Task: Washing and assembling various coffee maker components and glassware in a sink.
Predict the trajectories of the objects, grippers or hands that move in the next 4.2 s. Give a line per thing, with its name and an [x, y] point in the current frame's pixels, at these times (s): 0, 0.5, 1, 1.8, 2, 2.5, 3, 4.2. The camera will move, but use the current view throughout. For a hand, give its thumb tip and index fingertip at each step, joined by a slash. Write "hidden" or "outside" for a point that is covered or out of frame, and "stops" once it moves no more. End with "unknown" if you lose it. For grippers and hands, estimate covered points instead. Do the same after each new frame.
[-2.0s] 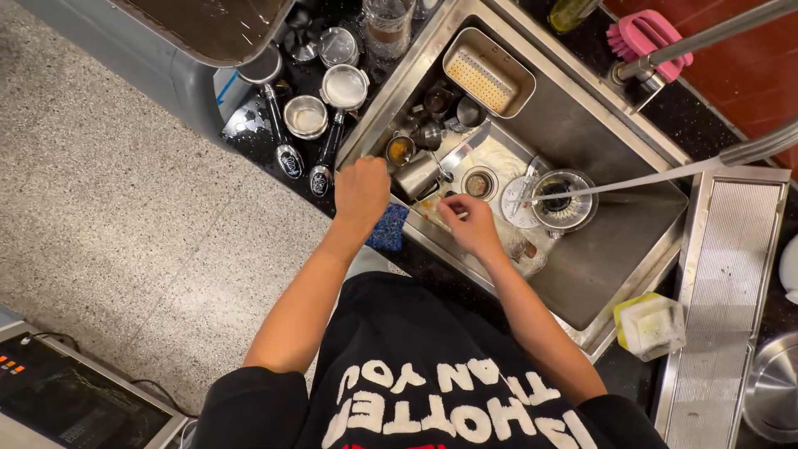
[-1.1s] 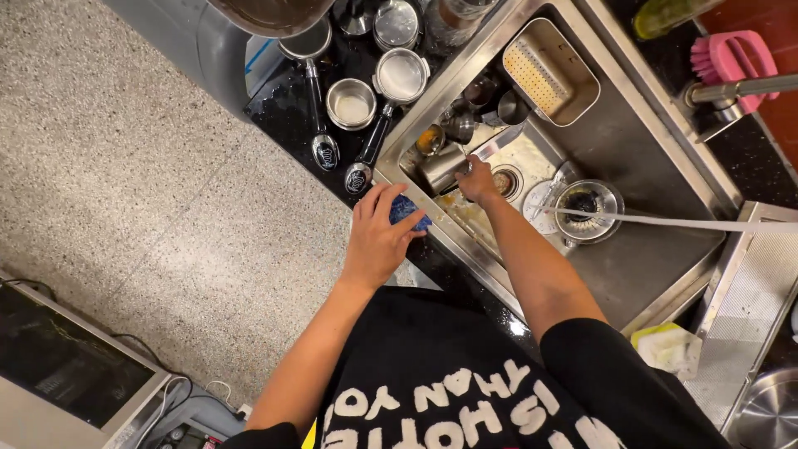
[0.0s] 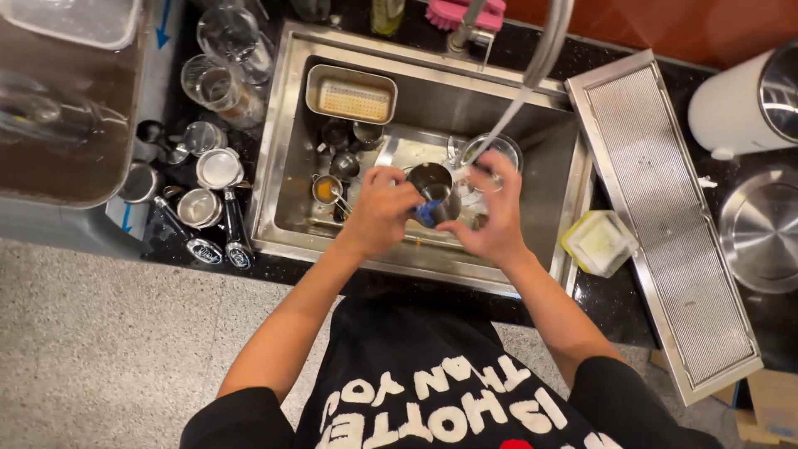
blue sponge cloth: [426, 211] [412, 158] [376, 191] [429, 217] [428, 215] [440, 241] [446, 247] hidden
steel milk pitcher: [433, 191] [464, 185] [466, 212] [449, 231] [458, 233] [460, 219] [463, 227] [470, 231]
left hand: [412, 214]/[421, 203] [419, 164]/[415, 161] [384, 195]/[380, 202] [433, 215]/[429, 218] [430, 208]/[431, 213] [443, 248]/[439, 236] [420, 249]/[432, 243] [466, 273]/[472, 238]
right hand: [435, 223]/[457, 183] [463, 175]/[471, 173] [457, 234]/[472, 183] [427, 242]/[454, 198] [433, 242]/[475, 196] [478, 197]/[473, 181] [471, 190]/[455, 195] [467, 198]/[460, 199]

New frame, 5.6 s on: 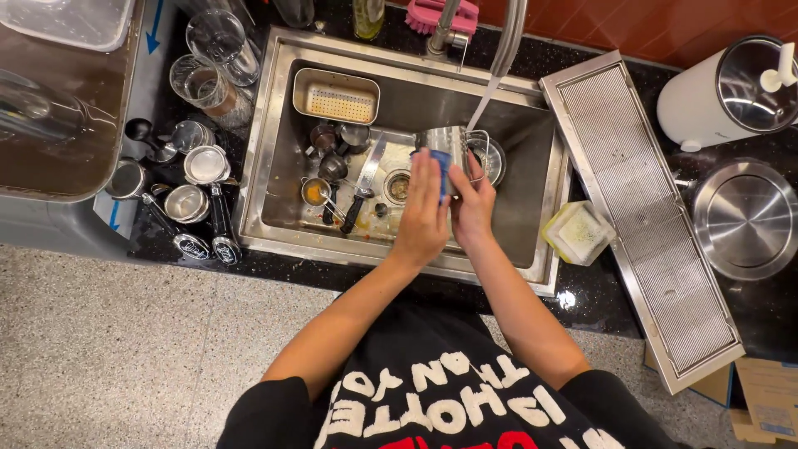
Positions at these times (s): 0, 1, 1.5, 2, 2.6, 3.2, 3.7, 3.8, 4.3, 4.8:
blue sponge cloth: [439, 172] [379, 173] [404, 173] [384, 179] [401, 197] [380, 211] [355, 183] [345, 187] [297, 261] [321, 265]
steel milk pitcher: [443, 152] [425, 173] [425, 194] [424, 192] [441, 195] [420, 215] [392, 170] [381, 171] [353, 208] [420, 208]
left hand: [446, 196]/[434, 158] [433, 204]/[382, 162] [400, 217]/[414, 181] [419, 222]/[387, 172] [403, 203]/[403, 190] [387, 208]/[384, 216] [354, 185]/[362, 190] [343, 190]/[350, 205] [293, 285]/[306, 245] [330, 267]/[316, 238]
right hand: [454, 170]/[466, 146] [423, 193]/[408, 190] [447, 175]/[421, 174] [449, 169]/[415, 167] [455, 190]/[429, 155] [426, 231]/[391, 170] [404, 160]/[374, 133] [394, 161]/[365, 141] [355, 185]/[335, 189] [435, 188]/[412, 189]

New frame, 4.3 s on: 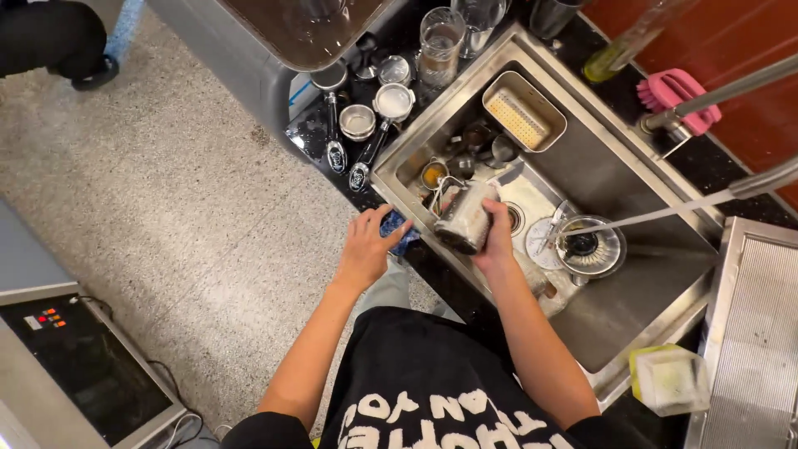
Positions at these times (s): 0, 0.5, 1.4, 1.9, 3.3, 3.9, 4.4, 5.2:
blue sponge cloth: [398, 231] [422, 250] stops
steel milk pitcher: [466, 217] [522, 256] [612, 230] [591, 212] [607, 238] [566, 220] [614, 218] [602, 221]
left hand: [377, 246]/[412, 223] [417, 253]/[425, 222] [642, 196]/[624, 221] [579, 168]/[595, 200] [535, 178]/[534, 198] [559, 186]/[549, 200] [609, 248]/[660, 208] [563, 218]/[543, 232]
right hand: [485, 200]/[460, 191] [549, 248]/[524, 234] [649, 231]/[649, 225] [612, 209]/[633, 207] [584, 236]/[635, 216] [582, 225]/[593, 223] [602, 241]/[598, 234] [575, 229]/[583, 225]

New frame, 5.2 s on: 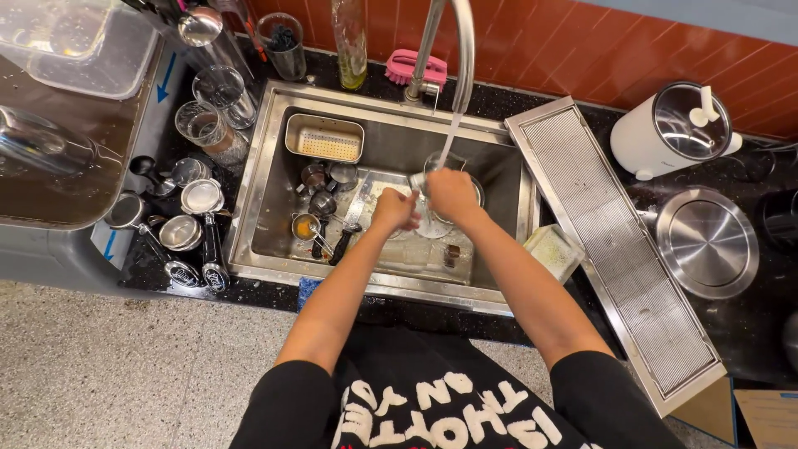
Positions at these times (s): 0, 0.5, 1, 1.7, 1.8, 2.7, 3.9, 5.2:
blue sponge cloth: [308, 292] [308, 292] [308, 292] [308, 292] [308, 292] [308, 292] [327, 282] [374, 207]
steel milk pitcher: [441, 176] [438, 181] [425, 194] [440, 175] [436, 172] [73, 181] hidden [51, 199]
ribbed clear drinking glass: [416, 253] [416, 253] [416, 253] [416, 253] [416, 253] hidden hidden [422, 193]
left hand: [418, 191]/[414, 211] [398, 202]/[396, 210] [403, 196]/[398, 205] [440, 151]/[418, 135] [427, 143]/[415, 156] [122, 209]/[64, 154] [336, 297]/[331, 274] [356, 192]/[375, 198]
right hand: [429, 194]/[432, 187] [422, 194]/[430, 192] [420, 197]/[430, 195] [461, 166]/[451, 167] [458, 163]/[448, 167] [217, 182]/[205, 185] [396, 223]/[395, 221] [396, 211]/[420, 171]

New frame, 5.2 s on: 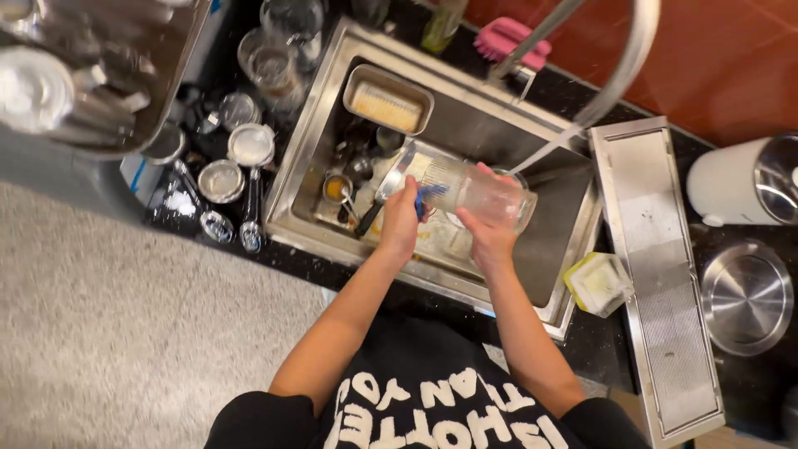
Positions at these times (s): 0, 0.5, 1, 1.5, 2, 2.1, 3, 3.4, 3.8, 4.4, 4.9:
blue sponge cloth: [428, 198] [469, 180] [486, 209] [483, 231] [481, 247] [480, 249] [453, 216] [550, 244] [528, 228] [466, 186] [422, 181]
ribbed clear drinking glass: [489, 200] [514, 231] [509, 212] [494, 237] [486, 237] [489, 241] [510, 230] [566, 254] [569, 271] [508, 244] [451, 214]
left hand: [409, 174]/[427, 184] [460, 151]/[456, 188] [472, 185]/[470, 207] [511, 282]/[485, 260] [463, 282]/[460, 257] [489, 278]/[491, 244] [462, 229]/[466, 212] [562, 283]/[573, 243] [513, 261]/[536, 232] [472, 202]/[476, 205] [444, 200]/[428, 174]
right hand: [456, 213]/[495, 175] [464, 237]/[528, 221] [531, 222]/[539, 206] [500, 191]/[479, 202] [496, 199]/[493, 206] [503, 203]/[497, 207] [528, 240]/[513, 235] [554, 261]/[525, 263] [573, 254]/[565, 238] [492, 246]/[526, 232] [481, 210]/[468, 206]

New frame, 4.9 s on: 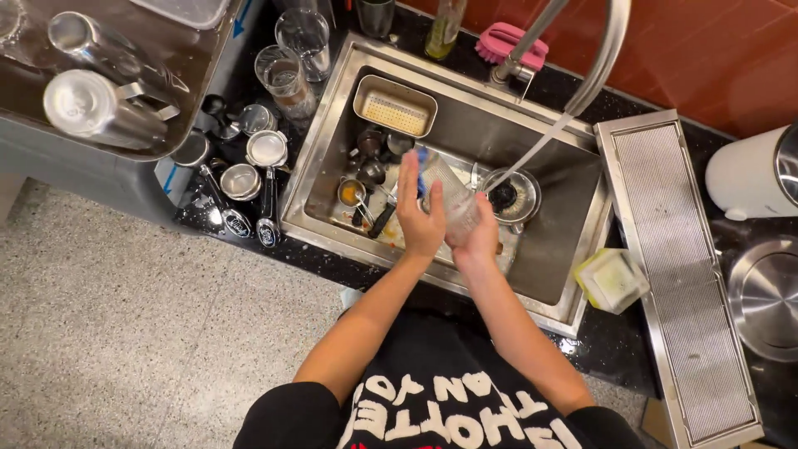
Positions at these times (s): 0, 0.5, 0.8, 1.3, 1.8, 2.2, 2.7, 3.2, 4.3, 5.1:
blue sponge cloth: [421, 168] [429, 148] [440, 154] [355, 246] [342, 254] stops
ribbed clear drinking glass: [449, 197] [439, 190] [472, 191] [443, 191] [440, 192] [545, 191] [498, 174] [486, 163] [489, 157] [526, 175]
left hand: [439, 180]/[422, 157] [446, 166]/[446, 145] [445, 158]/[442, 150] [355, 264]/[356, 245] [391, 220]/[379, 202] [531, 142]/[530, 154] [468, 156]/[484, 159] [461, 142]/[472, 165] [457, 141]/[466, 136] [548, 178]/[548, 153]
right hand: [481, 195]/[469, 193] [472, 194]/[447, 193] [511, 190]/[489, 188] [472, 185]/[455, 189] [470, 183]/[460, 187] [558, 193]/[584, 188] [510, 165]/[543, 136] [490, 162]/[516, 131] [507, 174]/[499, 168] [553, 165]/[525, 157]

